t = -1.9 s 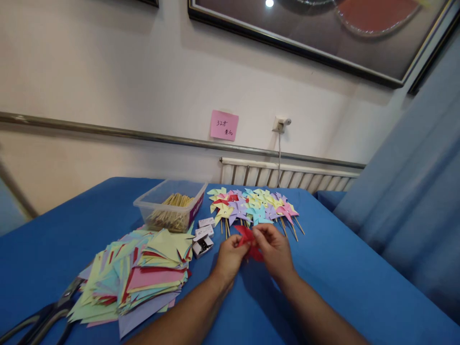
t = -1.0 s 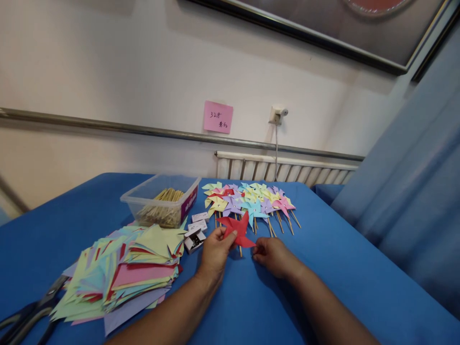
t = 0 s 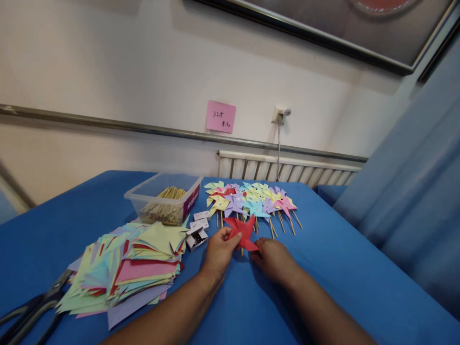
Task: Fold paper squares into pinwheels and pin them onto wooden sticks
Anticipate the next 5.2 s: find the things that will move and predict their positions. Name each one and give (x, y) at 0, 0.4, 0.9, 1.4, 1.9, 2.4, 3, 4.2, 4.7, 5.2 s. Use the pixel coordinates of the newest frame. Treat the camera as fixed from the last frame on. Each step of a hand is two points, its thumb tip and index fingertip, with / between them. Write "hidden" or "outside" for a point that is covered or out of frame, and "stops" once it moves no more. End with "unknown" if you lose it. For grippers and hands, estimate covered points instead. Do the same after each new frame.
right hand: (254, 256)/(254, 256) (255, 254)/(254, 254) (266, 255)/(259, 256) (263, 255)/(259, 255) (261, 256)/(259, 257) (259, 256)/(257, 257) (262, 256)/(258, 257) (265, 252)/(262, 254) stops

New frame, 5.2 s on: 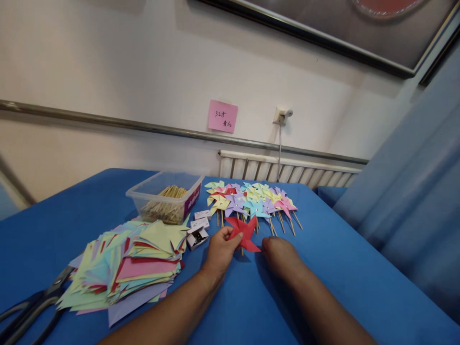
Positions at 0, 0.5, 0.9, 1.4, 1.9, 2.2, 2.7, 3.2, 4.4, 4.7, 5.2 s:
right hand: (267, 250)/(265, 253) (267, 252)/(262, 253) (262, 243)/(260, 244) (250, 241)/(252, 243) (251, 241)/(253, 241) (251, 240)/(252, 241) (251, 240)/(253, 242) (250, 238)/(253, 241) (249, 238)/(251, 238) stops

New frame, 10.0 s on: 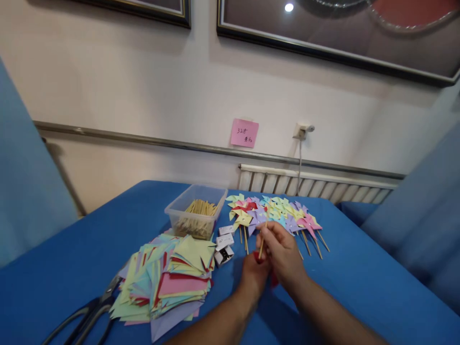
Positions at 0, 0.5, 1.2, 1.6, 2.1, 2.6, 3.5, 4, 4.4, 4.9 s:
wooden stick: (262, 246) (271, 262) (267, 272) stops
right hand: (262, 227)/(257, 230) (268, 254)/(261, 259) (265, 258)/(258, 267) stops

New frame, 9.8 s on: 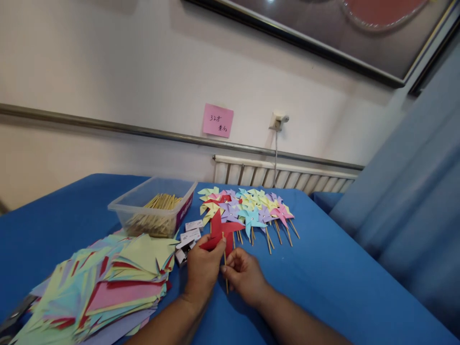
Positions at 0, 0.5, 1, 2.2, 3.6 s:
red paper pinwheel: (221, 233) (226, 228) (231, 225) hidden (271, 216)
wooden stick: (225, 263) (228, 259) (233, 254) hidden (277, 233)
small metal pin: hidden hidden (232, 225) hidden (271, 216)
left hand: (226, 239)/(224, 242) (230, 238)/(225, 234) (223, 235)/(219, 231) (237, 246)/(236, 247) (238, 251)/(238, 253)
right hand: (219, 268)/(228, 267) (222, 260)/(230, 265) (231, 250)/(232, 257) unknown

